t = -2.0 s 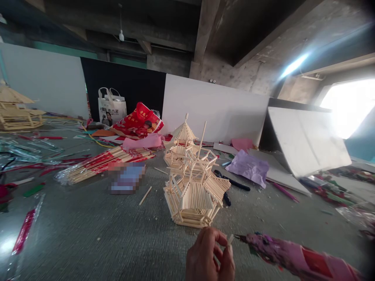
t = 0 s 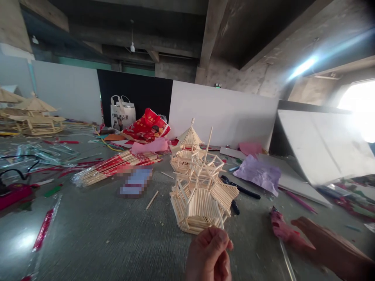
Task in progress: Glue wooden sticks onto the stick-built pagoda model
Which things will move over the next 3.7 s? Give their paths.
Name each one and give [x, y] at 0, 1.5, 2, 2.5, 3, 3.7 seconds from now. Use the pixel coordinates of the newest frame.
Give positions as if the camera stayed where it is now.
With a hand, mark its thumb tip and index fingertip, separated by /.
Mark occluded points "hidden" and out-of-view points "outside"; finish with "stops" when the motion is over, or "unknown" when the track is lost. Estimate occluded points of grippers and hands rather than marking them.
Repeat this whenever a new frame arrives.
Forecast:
left hand: [226, 230]/[228, 247] [220, 215]/[227, 233] [221, 218]/[224, 228] [222, 217]/[225, 230] [221, 218]/[224, 232] [220, 219]/[221, 223]

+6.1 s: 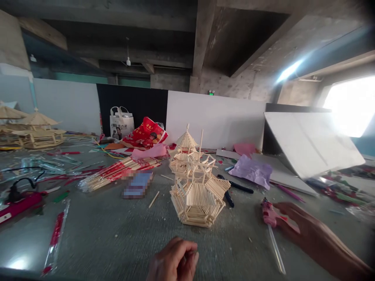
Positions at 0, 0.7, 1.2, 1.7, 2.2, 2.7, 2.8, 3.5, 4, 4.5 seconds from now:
pink hot glue gun: [274, 216] [251, 192] [251, 192] [251, 192] [251, 192] [251, 192] [251, 192] [251, 192] [251, 192] hidden
right hand: [277, 219]/[273, 207] [222, 205]/[216, 203] [219, 196]/[215, 203] [221, 199]/[214, 201] [222, 200]/[215, 203] [222, 200]/[215, 202] [221, 201]/[213, 202] [221, 200]/[218, 203] [220, 200]/[217, 204] [236, 201]/[227, 194]

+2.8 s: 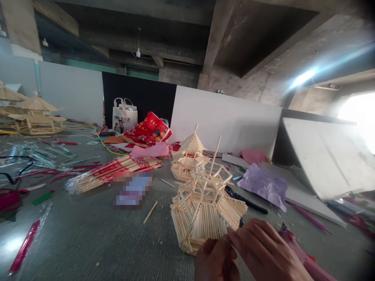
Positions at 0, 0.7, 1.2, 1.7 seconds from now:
left hand: [233, 229]/[232, 253] [228, 233]/[229, 247] [229, 233]/[229, 252] [230, 237]/[235, 239]
right hand: [246, 245]/[231, 241] [244, 242]/[238, 242] [243, 243]/[235, 243] [269, 250]/[254, 234]

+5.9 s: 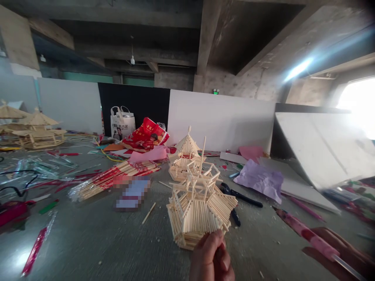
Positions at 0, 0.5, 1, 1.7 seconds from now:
left hand: [223, 225]/[224, 247] [219, 229]/[221, 235] [215, 225]/[217, 242] [217, 219]/[218, 245]

